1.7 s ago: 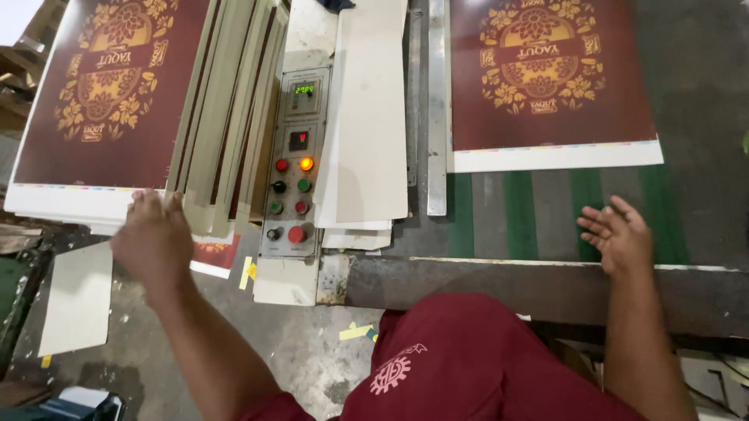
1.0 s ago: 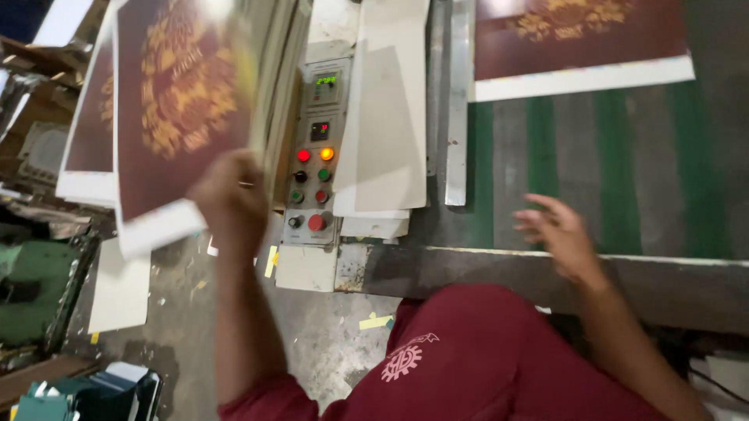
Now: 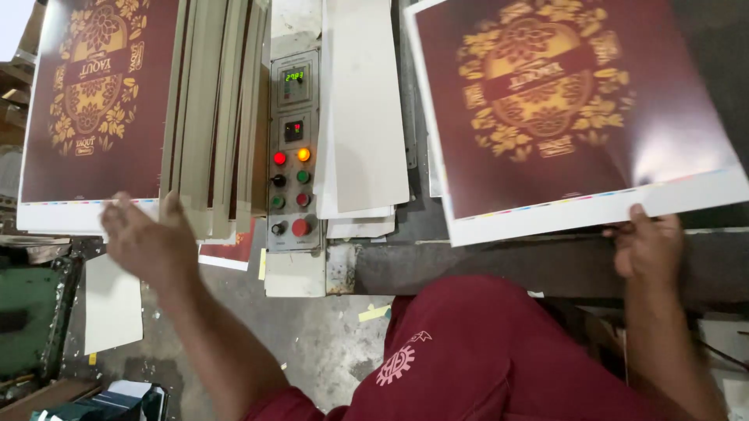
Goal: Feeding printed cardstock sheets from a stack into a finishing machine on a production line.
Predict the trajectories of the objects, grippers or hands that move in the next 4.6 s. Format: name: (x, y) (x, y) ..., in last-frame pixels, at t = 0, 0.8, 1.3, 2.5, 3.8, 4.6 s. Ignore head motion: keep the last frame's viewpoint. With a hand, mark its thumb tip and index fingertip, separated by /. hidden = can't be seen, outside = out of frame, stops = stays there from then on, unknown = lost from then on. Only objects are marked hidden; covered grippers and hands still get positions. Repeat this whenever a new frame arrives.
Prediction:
maroon and gold printed sheet: (545, 80) (542, 31) outside hidden hidden hidden
maroon and gold printed sheet: (98, 70) (83, 88) (149, 105) (570, 99) (553, 14) (553, 14)
maroon and gold printed sheet: hidden (150, 157) (150, 157) (150, 157) (226, 133) (464, 108)
left hand: (172, 198)/(129, 196) (102, 222)/(106, 233) (260, 182)/(265, 180) (163, 202)/(126, 207) (377, 169)/(376, 172) (219, 182)/(214, 176)
right hand: (631, 204)/(637, 194) (611, 134)/(606, 129) (504, 188)/(497, 176) (658, 220)/(665, 211) (473, 219)/(464, 194) (572, 210)/(573, 198)

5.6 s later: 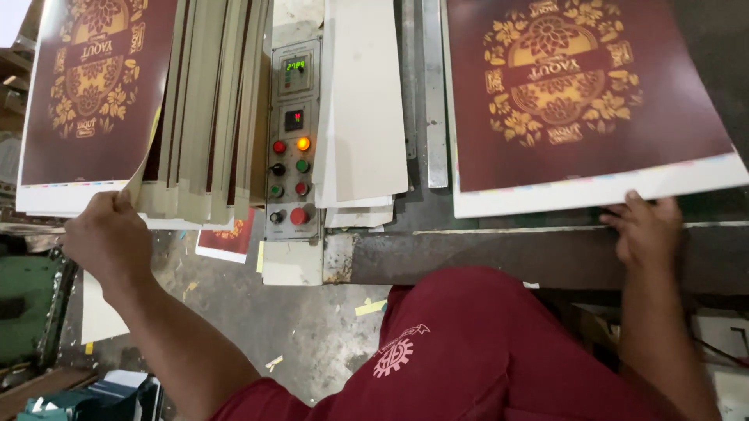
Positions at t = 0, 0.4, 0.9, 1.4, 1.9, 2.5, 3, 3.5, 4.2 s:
maroon and gold printed sheet: (562, 75) (547, 25) outside outside outside hidden hidden hidden hidden
maroon and gold printed sheet: (96, 56) (81, 59) (201, 114) (339, 116) (485, 100) (575, 103) (552, 45) outside outside
maroon and gold printed sheet: hidden (100, 59) (100, 59) (100, 59) (100, 59) (100, 59) (94, 60) (84, 68) (325, 101)
left hand: (120, 202)/(122, 210) (79, 202)/(92, 210) (358, 187)/(357, 185) (454, 194)/(441, 180) (174, 186)/(137, 187) (151, 195)/(139, 201) (128, 201)/(137, 213) (120, 195)/(129, 211) (496, 196)/(480, 182)
right hand: (631, 192)/(637, 180) (607, 136)/(611, 123) (490, 204)/(484, 180) (489, 199)/(483, 200) (595, 202)/(597, 191) (677, 232)/(688, 220) (630, 142)/(636, 131) (579, 140)/(592, 126) (473, 209)/(471, 201)

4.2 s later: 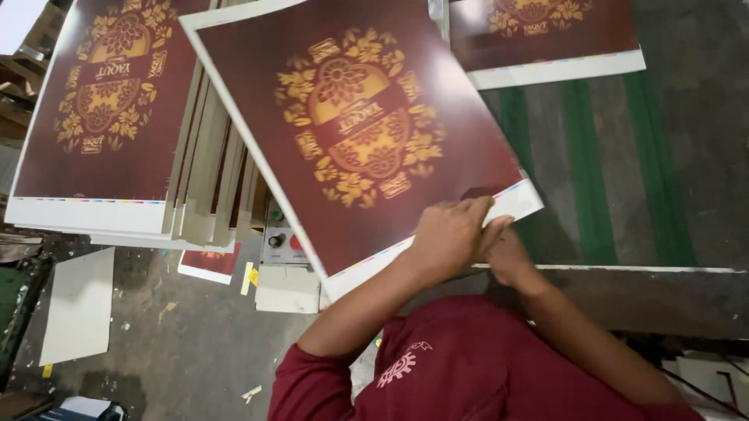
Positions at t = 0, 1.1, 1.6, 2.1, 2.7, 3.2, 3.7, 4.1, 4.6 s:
maroon and gold printed sheet: (360, 119) (535, 95) (542, 45) (542, 45) (542, 45) hidden hidden hidden hidden
maroon and gold printed sheet: (115, 75) (115, 75) (112, 74) (227, 108) (413, 113) (511, 116) (554, 113) (545, 95) (539, 60)
left hand: (501, 221)/(485, 206) (160, 203)/(146, 199) (117, 191)/(117, 203) (340, 166)/(340, 173) (454, 213)/(443, 189) (214, 188)/(202, 179) (157, 198)/(138, 198) (153, 197)/(148, 203) (139, 212)/(142, 222)
right hand: (473, 233)/(471, 225) (613, 201)/(620, 192) (592, 209)/(599, 196) (510, 220)/(503, 204) (503, 228)/(496, 226) (601, 230)/(605, 221) (634, 233)/(638, 223) (612, 202)/(615, 193) (600, 156)/(600, 149)

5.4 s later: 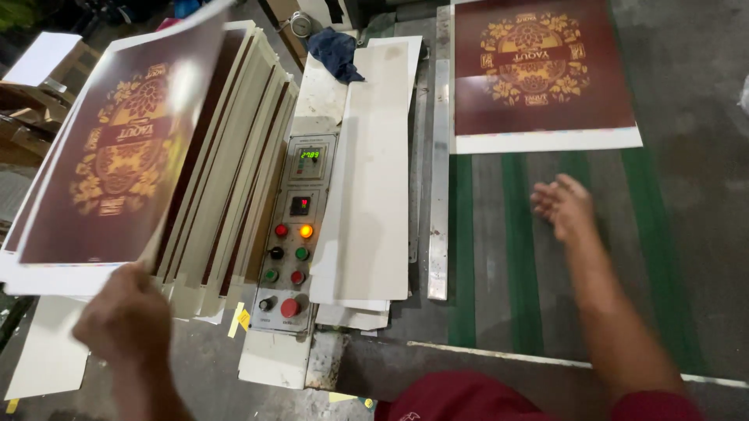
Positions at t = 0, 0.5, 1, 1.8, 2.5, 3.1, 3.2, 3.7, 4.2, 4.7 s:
maroon and gold printed sheet: (129, 140) (374, 156) (557, 152) (579, 118) (698, 85) (698, 85) (698, 85) (698, 85) hidden hidden
maroon and gold printed sheet: (214, 94) (214, 94) (214, 94) (171, 139) (394, 203) (565, 180) (601, 183) (622, 185) (638, 151) (638, 151)
maroon and gold printed sheet: hidden hidden hidden hidden (170, 117) (170, 117) (170, 117) (170, 117) (156, 131) (264, 173)
left hand: (142, 270)/(146, 282) (489, 249)/(481, 243) (242, 226)/(237, 224) (153, 268)/(147, 277) (447, 246)/(442, 252) (285, 232)/(287, 229) (219, 238)/(226, 245) (186, 260)/(157, 262) (133, 262)/(129, 274) (345, 241)/(345, 237)
right hand: (552, 184)/(560, 175) (432, 308)/(426, 280) (610, 274)/(611, 266) (617, 209)/(611, 205) (454, 302)/(444, 272) (602, 287)/(603, 277) (630, 293)/(636, 282) (646, 280)/(653, 269) (621, 256)/(627, 248) (524, 278)/(518, 259)

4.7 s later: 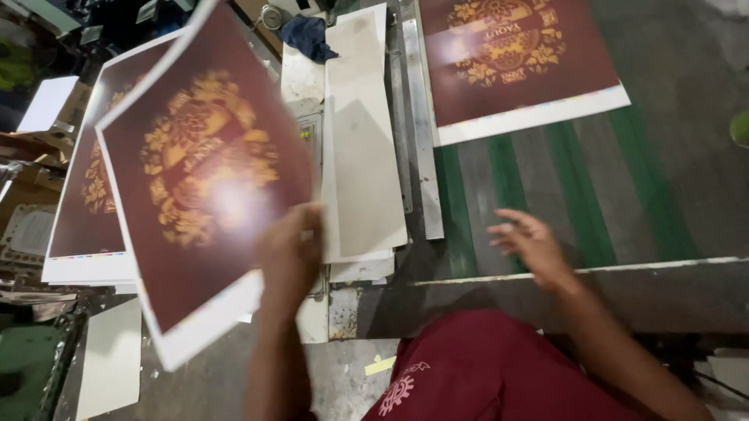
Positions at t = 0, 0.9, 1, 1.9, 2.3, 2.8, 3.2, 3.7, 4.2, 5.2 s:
maroon and gold printed sheet: (211, 161) (476, 130) (505, 130) (504, 96) (461, 13) (461, 13) (461, 13) (461, 13) (461, 13) hidden
maroon and gold printed sheet: (84, 187) (84, 187) (84, 187) (118, 150) (109, 161) (234, 192) (387, 165) (481, 148) (520, 124) (410, 11)
maroon and gold printed sheet: hidden hidden hidden hidden (95, 153) (95, 153) (95, 153) (95, 153) (95, 153) (68, 151)
left hand: (316, 219)/(315, 215) (230, 219)/(230, 217) (193, 235)/(188, 233) (149, 258)/(147, 268) (166, 247)/(170, 262) (429, 211)/(427, 212) (415, 225)/(407, 205) (210, 221)/(164, 220) (173, 248)/(150, 245) (134, 262)/(137, 275)
right hand: (506, 228)/(500, 212) (586, 236)/(587, 228) (611, 240)/(617, 230) (593, 180)/(593, 175) (578, 214)/(577, 202) (450, 264)/(448, 237) (518, 235)/(521, 231) (599, 233)/(607, 224) (640, 223)/(654, 214) (561, 151)/(572, 140)

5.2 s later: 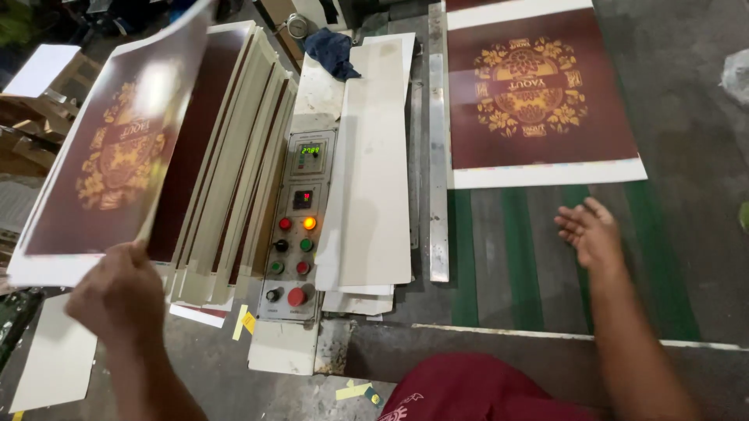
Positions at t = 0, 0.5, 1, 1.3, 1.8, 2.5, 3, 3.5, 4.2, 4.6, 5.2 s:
maroon and gold printed sheet: (126, 138) (329, 166) (504, 169) (551, 180) (536, 156) (479, 136) stops
maroon and gold printed sheet: (201, 129) (201, 129) (201, 129) (201, 129) (134, 129) (193, 168) (349, 195) (530, 201) (526, 201) (511, 160) (511, 160)
maroon and gold printed sheet: hidden hidden hidden hidden hidden (141, 127) (141, 127) (141, 127) (141, 138) (129, 132) (307, 195)
left hand: (139, 251)/(139, 265) (442, 245)/(442, 234) (261, 221)/(252, 206) (170, 236)/(112, 243) (163, 251)/(153, 265) (279, 230)/(281, 233) (476, 284)/(463, 253) (212, 227)/(156, 221) (161, 241)/(157, 253) (137, 232)/(141, 245) (462, 271)/(450, 265)
right hand: (576, 209)/(585, 199) (438, 278)/(432, 260) (586, 273)/(593, 266) (638, 288)/(646, 280) (617, 238)/(624, 230) (502, 261)/(499, 244) (481, 275)/(482, 273) (628, 300)/(642, 289) (619, 263)/(630, 255) (597, 231)/(600, 225) (430, 306)/(427, 275)

